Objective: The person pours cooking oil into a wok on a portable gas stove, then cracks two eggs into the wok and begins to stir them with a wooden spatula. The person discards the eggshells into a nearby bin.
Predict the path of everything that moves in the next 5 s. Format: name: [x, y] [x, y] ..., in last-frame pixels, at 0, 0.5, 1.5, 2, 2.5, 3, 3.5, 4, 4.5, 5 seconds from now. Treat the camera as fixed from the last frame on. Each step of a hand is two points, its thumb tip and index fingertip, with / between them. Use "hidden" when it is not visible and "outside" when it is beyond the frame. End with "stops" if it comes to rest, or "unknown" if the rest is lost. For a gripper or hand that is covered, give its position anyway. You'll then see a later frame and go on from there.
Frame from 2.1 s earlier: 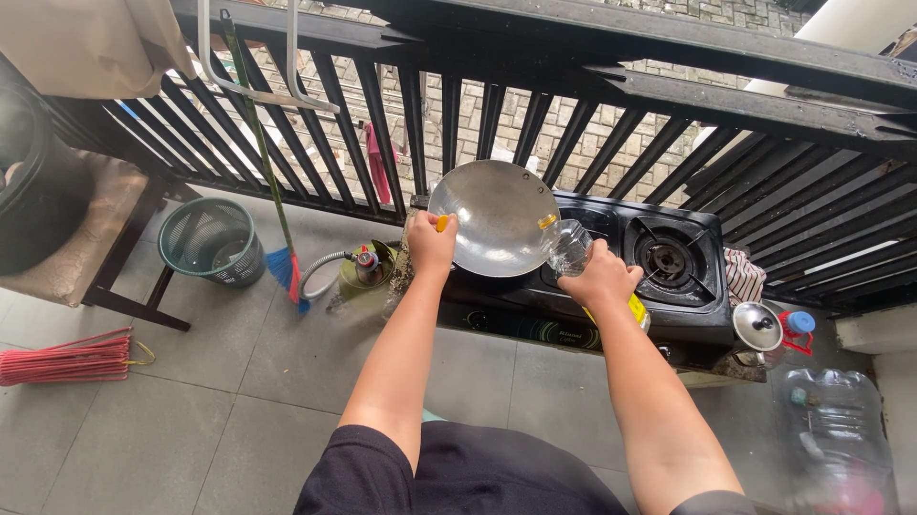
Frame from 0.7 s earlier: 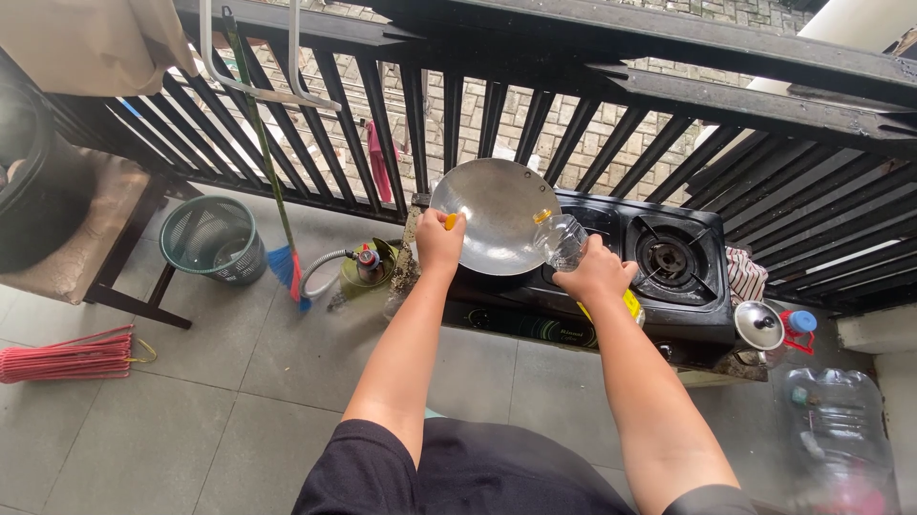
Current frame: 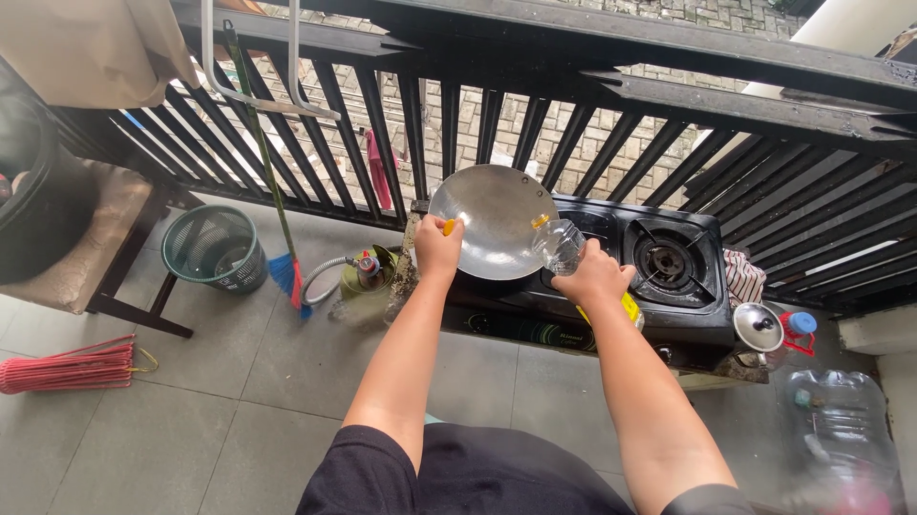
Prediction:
clear cooking oil bottle with yellow label: [585, 272] [587, 272] [596, 277] [603, 279] stops
right hand: [557, 277]/[584, 258] [558, 277]/[586, 258] [564, 279]/[589, 256] [574, 280]/[593, 258] [577, 280]/[592, 256] stops

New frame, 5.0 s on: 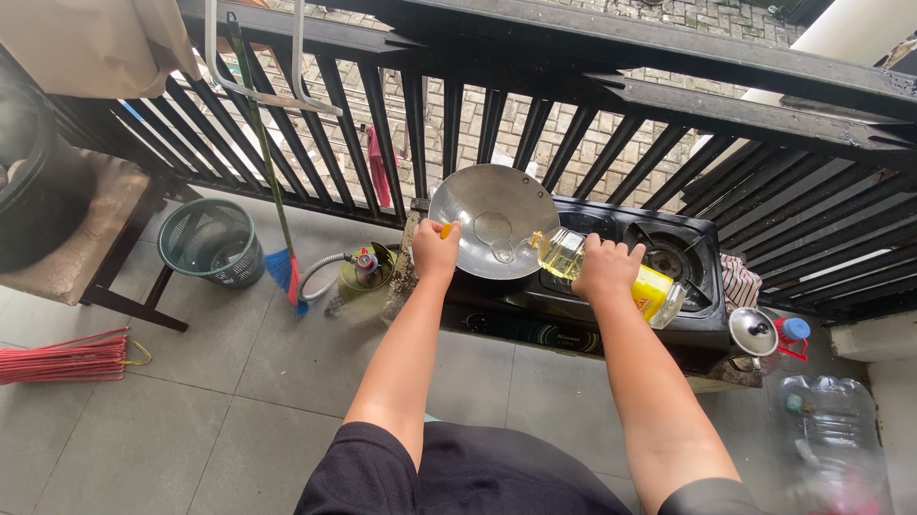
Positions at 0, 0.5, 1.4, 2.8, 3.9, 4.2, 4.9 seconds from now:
clear cooking oil bottle with yellow label: [609, 276] [579, 262] [630, 270] outside outside outside outside
yellow bottle cap: [446, 229] hidden hidden outside outside outside outside
left hand: [459, 227]/[445, 234] [469, 218]/[459, 227] [585, 209]/[575, 207] [904, 450]/outside outside outside outside
right hand: [583, 278]/[593, 248] [554, 273]/[580, 256] [604, 270]/[629, 249] outside outside outside outside

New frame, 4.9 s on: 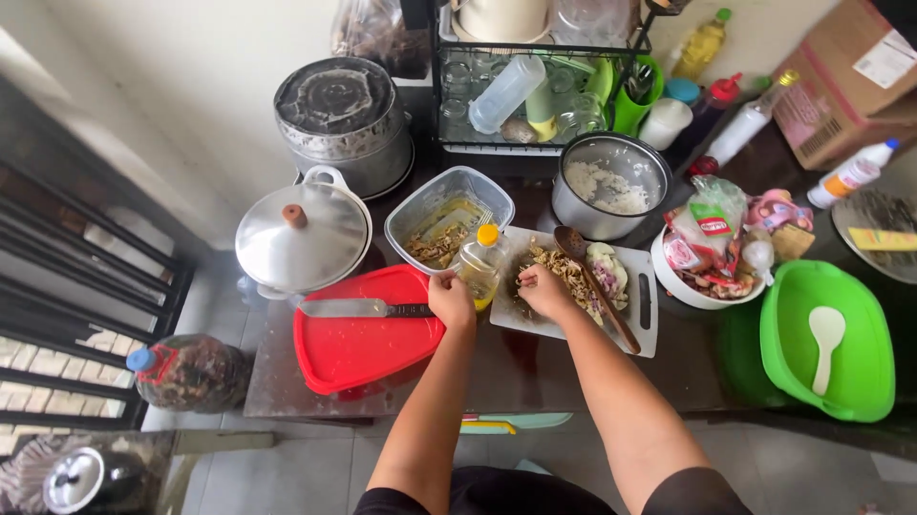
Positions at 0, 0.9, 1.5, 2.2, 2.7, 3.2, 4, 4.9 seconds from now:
wooden slotted spoon: [595, 286] [569, 259] [447, 183] [346, 276] [339, 284] [295, 303] [300, 311] [314, 232]
kitchen knife with black handle: [365, 308] [365, 308] [365, 308] [365, 308] [365, 308] [305, 345] [292, 306] [292, 306]
red plastic lid: [367, 330] [367, 330] [331, 359] [335, 363] [328, 382] [326, 380] [332, 388] [308, 337]
left hand: [453, 282]/[455, 275] [427, 305]/[427, 294] [287, 366]/[274, 354] [279, 393]/[270, 382] [277, 404]/[268, 396] [268, 396]/[258, 387] [285, 395]/[268, 383] [262, 347]/[246, 337]
right hand: [521, 292]/[521, 278] [587, 297]/[593, 287] [473, 246]/[475, 228] [381, 313]/[386, 297] [373, 319]/[382, 306] [342, 324]/[356, 305] [342, 334]/[355, 316] [346, 273]/[367, 262]

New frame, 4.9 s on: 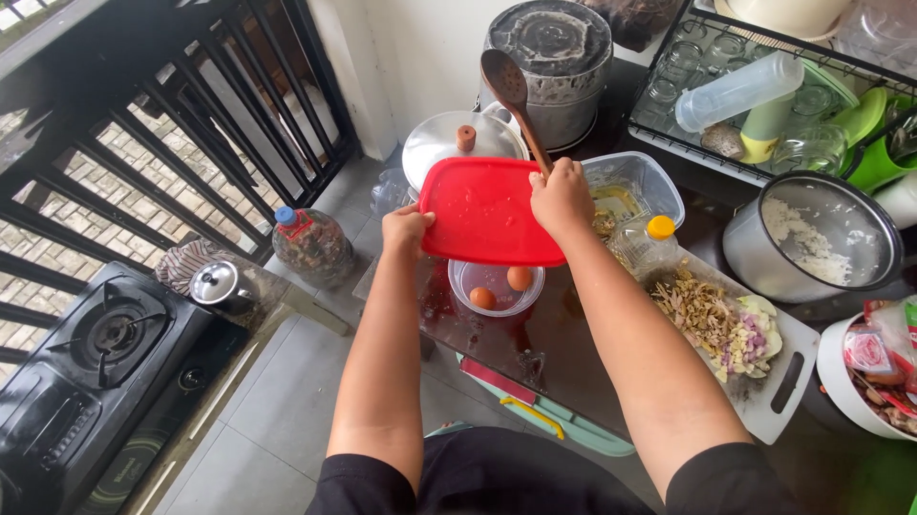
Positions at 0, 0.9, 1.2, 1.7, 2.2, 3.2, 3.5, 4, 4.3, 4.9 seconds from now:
wooden slotted spoon: [526, 126] [597, 132] [607, 130] [611, 134] [569, 142] [535, 171] [526, 173] [529, 176] [526, 176] [469, 182]
red plastic lid: [490, 212] [617, 171] [639, 180] [641, 191] [615, 190] stops
brown egg: [483, 298] [483, 298] [483, 298] [483, 298] [483, 298] [483, 298] hidden hidden hidden [450, 246]
left hand: [433, 212]/[421, 201] [556, 177]/[543, 168] [582, 174]/[572, 160] [570, 180]/[569, 172] [522, 213]/[524, 217] [484, 279]/[486, 260] [481, 282]/[485, 280] [469, 271]/[472, 275] [480, 269]/[478, 256] [461, 249]/[452, 244]
right hand: [535, 174]/[555, 173] [583, 182]/[595, 184] [590, 182]/[604, 184] [588, 182]/[608, 185] [555, 193]/[571, 193] [531, 226]/[544, 222] [527, 225]/[539, 220] [531, 225]/[543, 222] [529, 225]/[541, 220] [476, 229]/[491, 229]

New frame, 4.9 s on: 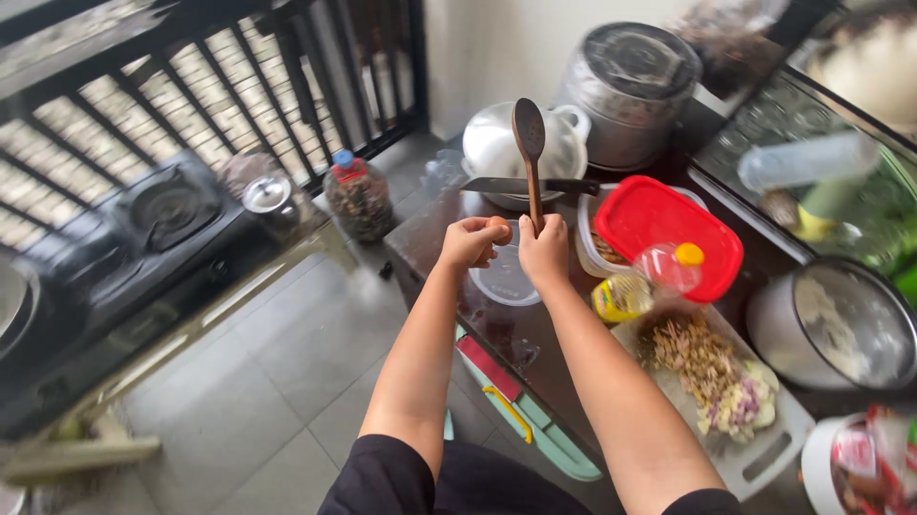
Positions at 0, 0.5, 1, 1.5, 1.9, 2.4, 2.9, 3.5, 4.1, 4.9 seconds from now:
wooden slotted spoon: [533, 172] [313, 222] [72, 393] outside outside outside outside outside outside outside
brown egg: [496, 225] [275, 275] [38, 447] outside outside outside outside outside outside outside
brown egg: hidden [292, 307] [53, 487] outside outside outside outside outside outside outside
left hand: [505, 231]/[496, 226] [276, 266]/[284, 270] [24, 442]/[47, 438] outside outside outside outside outside outside outside/[0, 359]
right hand: [524, 219]/[539, 224] [331, 262]/[349, 256] [83, 429]/[109, 396] [8, 411]/[20, 400] outside outside/[4, 379] outside/[8, 379] outside/[9, 382] outside outside

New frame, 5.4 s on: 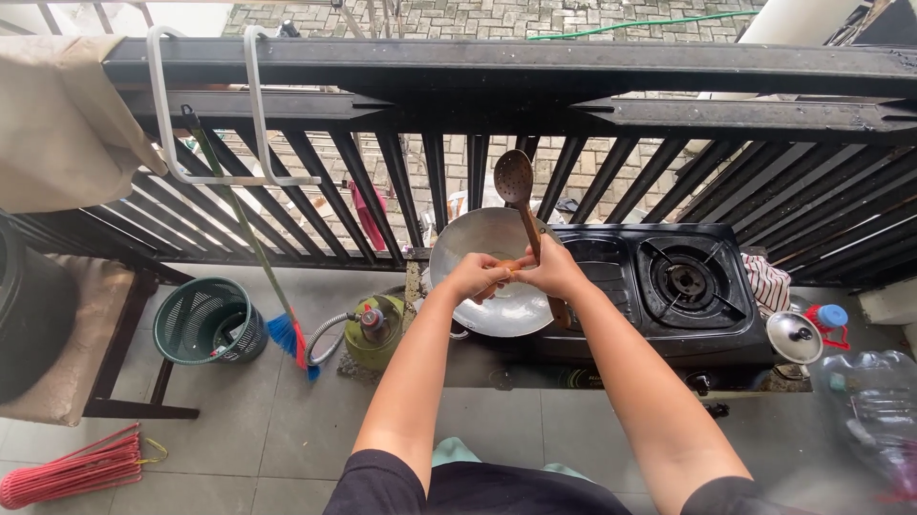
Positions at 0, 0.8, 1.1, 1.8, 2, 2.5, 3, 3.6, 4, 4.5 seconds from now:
wooden slotted spoon: [530, 229] [534, 236] [533, 235] [535, 212] [539, 204] [559, 201] [540, 189] [531, 203] [526, 193] [424, 179]
brown egg: [510, 267] [517, 269] [515, 269] [511, 243] [508, 232] [509, 216] hidden hidden hidden [378, 255]
brown egg: [487, 290] hidden hidden hidden hidden hidden [504, 215] [498, 225] [495, 225] [383, 215]
left hand: [511, 274]/[508, 274] [511, 282]/[511, 280] [510, 282]/[509, 275] [512, 258]/[506, 237] [513, 246]/[498, 225] [528, 222]/[518, 203] [503, 230]/[495, 201] [496, 242]/[492, 210] [493, 244]/[485, 214] [397, 256]/[381, 239]
right hand: [513, 279]/[527, 257] [519, 278]/[531, 264] [516, 279]/[530, 262] [515, 253]/[528, 237] [517, 243]/[528, 229] [515, 206]/[540, 209] [491, 219]/[524, 208] [481, 228]/[515, 217] [483, 232]/[515, 221] [374, 223]/[408, 210]

